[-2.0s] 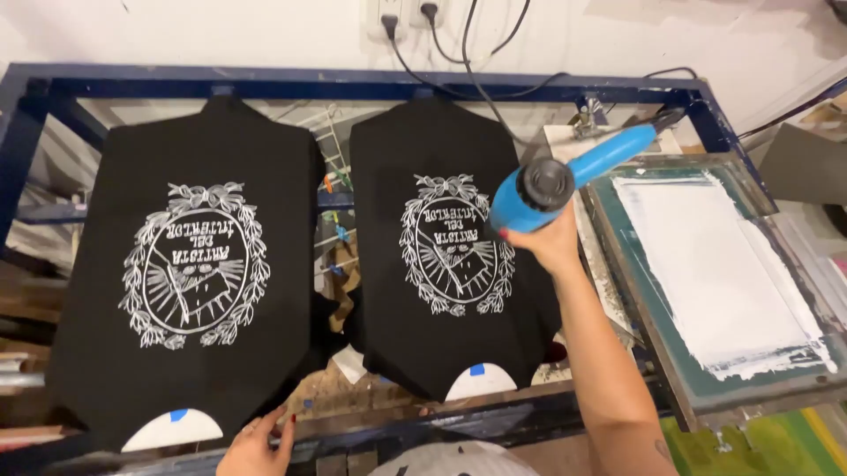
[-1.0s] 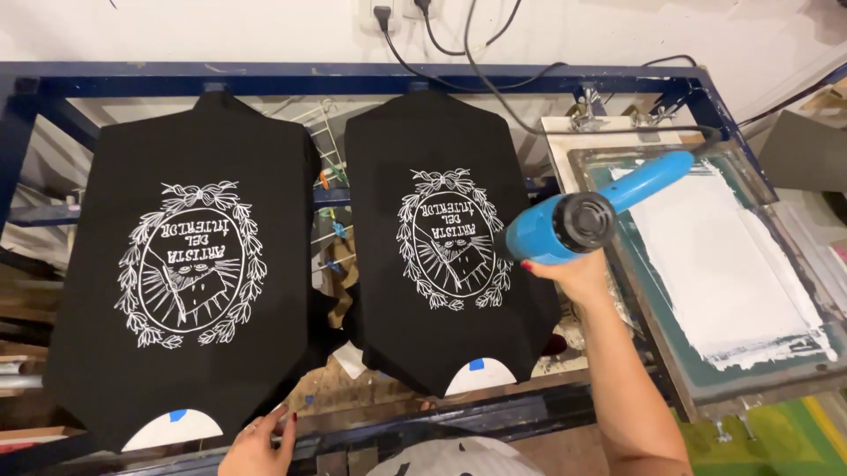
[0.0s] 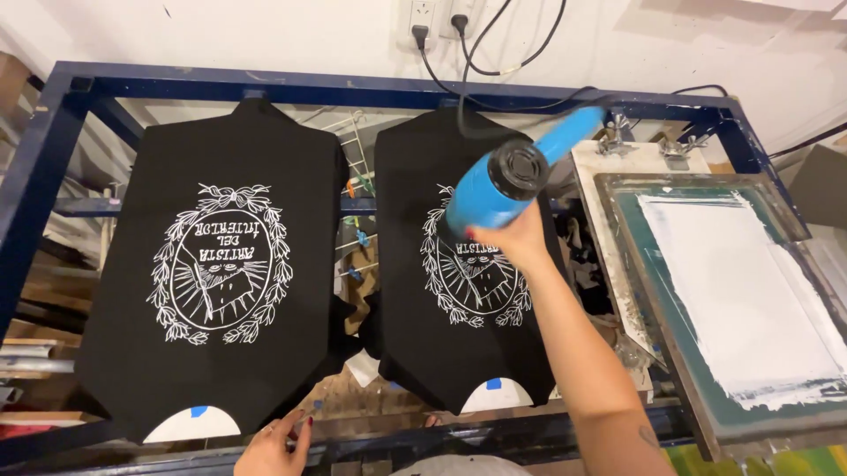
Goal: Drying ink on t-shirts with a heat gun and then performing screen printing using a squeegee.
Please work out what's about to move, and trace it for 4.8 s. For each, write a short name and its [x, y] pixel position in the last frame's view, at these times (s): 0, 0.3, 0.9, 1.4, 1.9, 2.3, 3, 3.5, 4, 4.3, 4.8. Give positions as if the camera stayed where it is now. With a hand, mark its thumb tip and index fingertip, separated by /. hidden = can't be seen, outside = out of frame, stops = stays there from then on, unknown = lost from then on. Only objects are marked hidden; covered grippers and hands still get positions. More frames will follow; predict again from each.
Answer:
blue heat gun: [503, 182] [492, 143] [505, 128] [561, 149] [527, 171] [534, 178] [540, 210] [545, 248] [586, 272] [597, 250] [595, 184]
right hand: [469, 230]/[497, 175] [459, 193]/[490, 142] [476, 170]/[507, 133] [514, 184]/[562, 147] [488, 207]/[516, 168] [491, 210]/[533, 172] [492, 246]/[545, 224] [499, 286]/[538, 238] [546, 316]/[566, 261] [561, 290]/[585, 241] [539, 209]/[593, 175]

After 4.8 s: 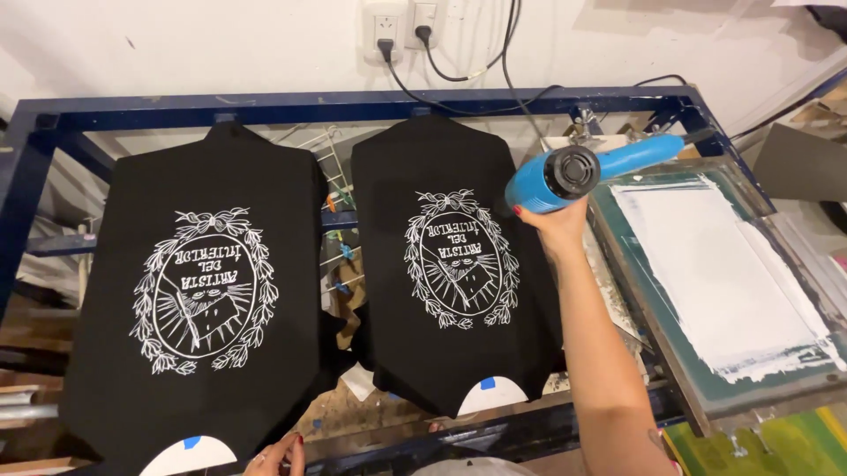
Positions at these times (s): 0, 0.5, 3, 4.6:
blue heat gun: [566, 177] [488, 153] outside hidden
metal squeegee: [807, 262] hidden hidden [739, 247]
left hand: [297, 438]/[298, 437] [294, 439]/[297, 435] [154, 325]/[150, 318] [555, 325]/[529, 300]
right hand: [516, 206]/[564, 169] [455, 194]/[487, 148] outside [750, 260]/[774, 276]

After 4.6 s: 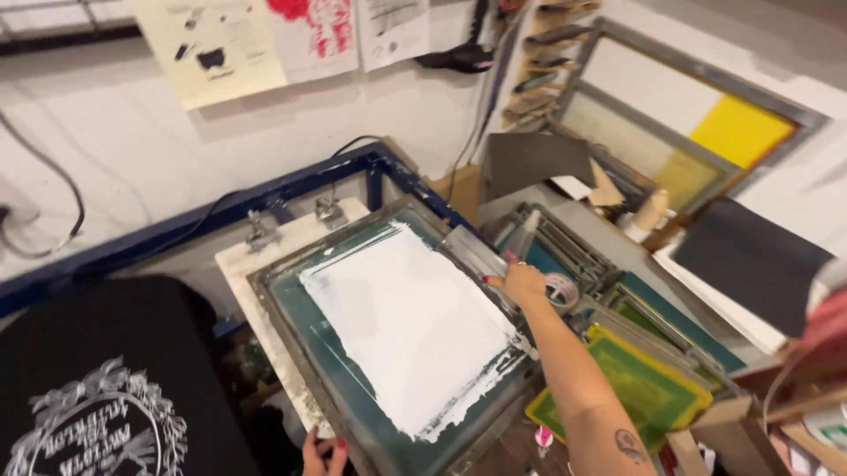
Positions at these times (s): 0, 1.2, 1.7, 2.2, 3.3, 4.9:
green printing screen with white ink: [404, 331] [186, 465] outside outside outside outside
metal squeegee: [482, 264] [353, 323] outside outside outside outside
left hand: [342, 440]/[313, 423] outside outside outside outside unknown
right hand: [483, 278]/[512, 281] [376, 338]/[369, 347] outside outside outside outside

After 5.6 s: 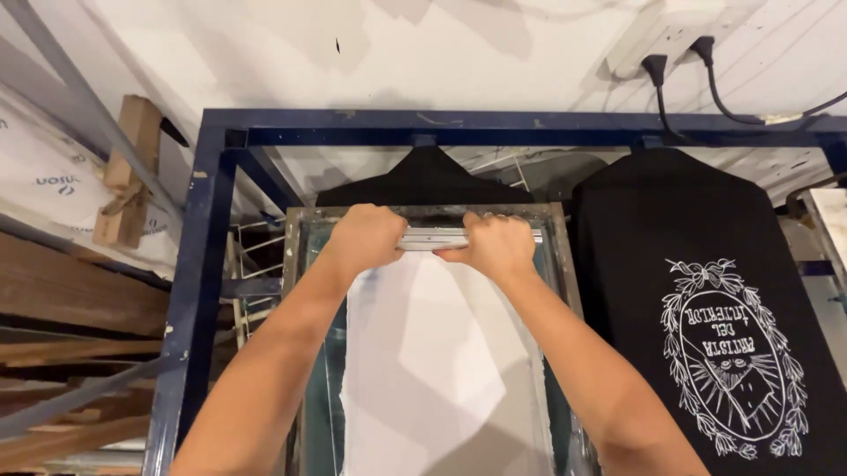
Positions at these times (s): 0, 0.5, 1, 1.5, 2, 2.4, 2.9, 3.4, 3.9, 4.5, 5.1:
green printing screen with white ink: [437, 364] [437, 364] [437, 364] [437, 364] [437, 364] [440, 381] [448, 384] [563, 373] outside outside outside
metal squeegee: [443, 239] [451, 305] [462, 436] outside [566, 386] [611, 397] [612, 400] [813, 379] outside outside [834, 229]
left hand: [396, 252]/[389, 240] [395, 321]/[388, 309] [400, 443]/[392, 453] outside [292, 470]/[268, 446] [287, 468]/[279, 458] [267, 464]/[281, 458] outside/[356, 464] outside outside outside
right hand: [442, 256]/[474, 230] [442, 325]/[477, 299] [455, 455]/[497, 433] outside [577, 402]/[583, 403] [629, 411]/[606, 412] [639, 418]/[616, 414] outside/[793, 390] outside outside [835, 246]/[846, 223]

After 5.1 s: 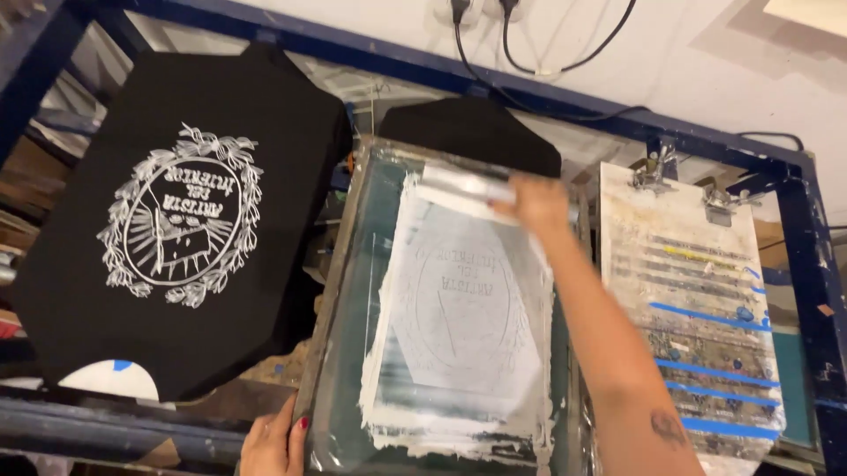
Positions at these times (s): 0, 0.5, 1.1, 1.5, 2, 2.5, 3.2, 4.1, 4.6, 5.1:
green printing screen with white ink: [457, 317] [456, 325] [456, 349] [465, 372] [468, 378] [472, 368] [479, 317] [461, 307] [459, 299] [456, 296]
metal squeegee: [492, 193] [485, 209] [455, 406] outside [600, 408] [587, 394] [660, 380] [592, 383] [585, 395] [632, 398]
left hand: [299, 422]/[293, 393] [299, 429]/[295, 399] [295, 445]/[293, 411] [275, 460]/[291, 414] [270, 406]/[285, 360] [313, 389]/[313, 382] [303, 348]/[316, 332] [314, 330]/[320, 322] outside/[414, 458] outside/[409, 449]
right hand: [485, 207]/[511, 192] [476, 217]/[521, 222] [442, 430]/[489, 412] outside [678, 421]/[639, 421] [614, 391]/[605, 395] [680, 415]/[655, 394] [615, 394]/[598, 389] [610, 380]/[600, 385] [641, 365]/[661, 364]

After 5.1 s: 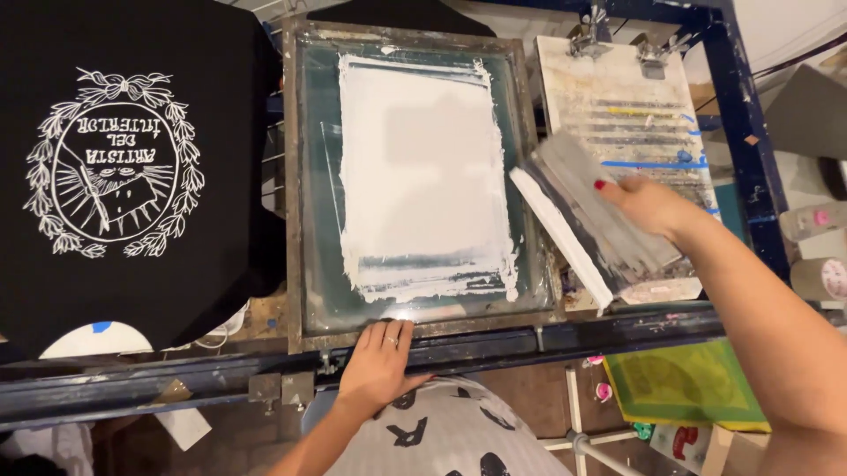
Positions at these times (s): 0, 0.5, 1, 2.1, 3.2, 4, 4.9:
green printing screen with white ink: [421, 182] [417, 183] [417, 185] [425, 175] [425, 175] [425, 175] [453, 181]
metal squeegee: [593, 218] [435, 14] [432, 38] [436, 46] [451, 233] [539, 186] [619, 199]
left hand: [434, 376]/[407, 321] [406, 325]/[408, 311] [414, 307]/[412, 306] [381, 58]/[376, 52] [398, 250]/[392, 245] [297, 255]/[281, 256] [291, 262]/[312, 268]
right hand: [595, 181]/[614, 185] [454, 35]/[459, 10] [430, 55]/[455, 44] [431, 64]/[462, 44] [452, 243]/[486, 225] [550, 193]/[553, 207] [639, 211]/[616, 225]

